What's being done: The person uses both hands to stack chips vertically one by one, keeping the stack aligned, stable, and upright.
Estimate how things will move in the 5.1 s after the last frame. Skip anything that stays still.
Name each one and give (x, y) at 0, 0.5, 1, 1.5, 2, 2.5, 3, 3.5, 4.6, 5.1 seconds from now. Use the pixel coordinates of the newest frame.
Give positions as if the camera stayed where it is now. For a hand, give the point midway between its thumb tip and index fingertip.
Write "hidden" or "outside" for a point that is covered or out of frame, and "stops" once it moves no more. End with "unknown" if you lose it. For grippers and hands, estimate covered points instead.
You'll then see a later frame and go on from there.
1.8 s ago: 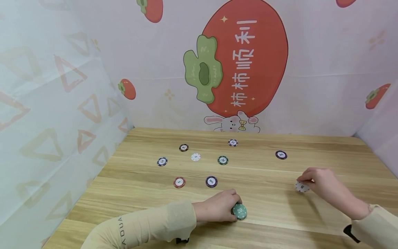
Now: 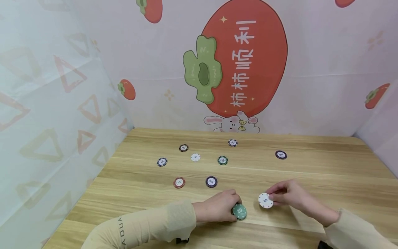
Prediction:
white poker chip marked 5: (266, 201) (254, 204) (250, 209) (245, 210) (242, 210) stops
right hand: (266, 198) (254, 203) (251, 207) (246, 208) (243, 209) (242, 210) (241, 207) (248, 191) (270, 157) (275, 156)

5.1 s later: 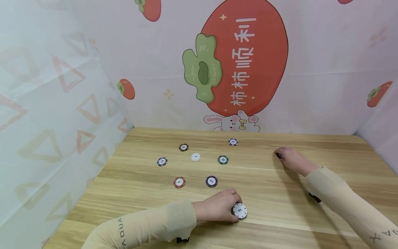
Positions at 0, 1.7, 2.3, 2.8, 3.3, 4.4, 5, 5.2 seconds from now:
dark purple poker chip: (279, 156) (278, 168) (270, 178) (261, 188) (255, 196) (246, 209) (241, 210) (241, 210)
right hand: (276, 155) (273, 167) (266, 176) (258, 184) (254, 193) (246, 206) (242, 207) (242, 207)

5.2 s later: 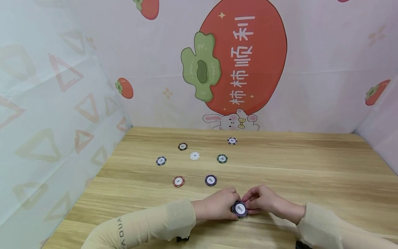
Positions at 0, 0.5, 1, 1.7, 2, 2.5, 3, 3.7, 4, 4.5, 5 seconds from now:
dark purple poker chip: (211, 180) (211, 180) (211, 180) (211, 180) (211, 180) (213, 180) (213, 181) (213, 184) (218, 191) (226, 198) (234, 204)
left hand: (236, 214) (236, 214) (232, 207) (218, 178) (212, 179) (209, 182) (209, 182) (212, 184) (217, 189) (224, 195) (228, 202)
right hand: (242, 206) (241, 207) (238, 213) (235, 213) stops

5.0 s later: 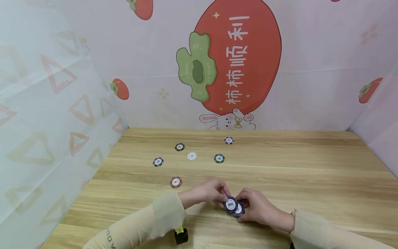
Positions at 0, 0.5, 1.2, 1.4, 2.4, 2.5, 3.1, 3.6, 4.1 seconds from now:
left hand: (226, 201) (228, 204) (231, 206) (231, 206) (209, 190) (205, 188) (183, 183) (173, 185) (173, 184)

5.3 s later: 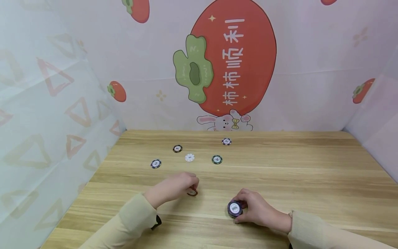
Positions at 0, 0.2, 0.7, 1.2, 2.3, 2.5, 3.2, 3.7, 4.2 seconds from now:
red poker chip: (192, 192) (198, 194) (211, 199) (221, 200) (233, 207) stops
left hand: (190, 193) (197, 195) (209, 197) (217, 198) (227, 205) (228, 206) (226, 197) (210, 176) (200, 162)

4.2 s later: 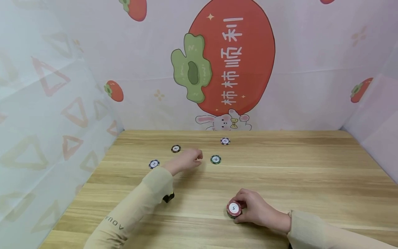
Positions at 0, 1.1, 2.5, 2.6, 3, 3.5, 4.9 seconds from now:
white poker chip: hidden (190, 159) (191, 163) (192, 163) (193, 165) (197, 167) (225, 197)
left hand: (198, 162) (188, 158) (188, 165) (188, 165) (189, 166) (193, 166) (223, 194)

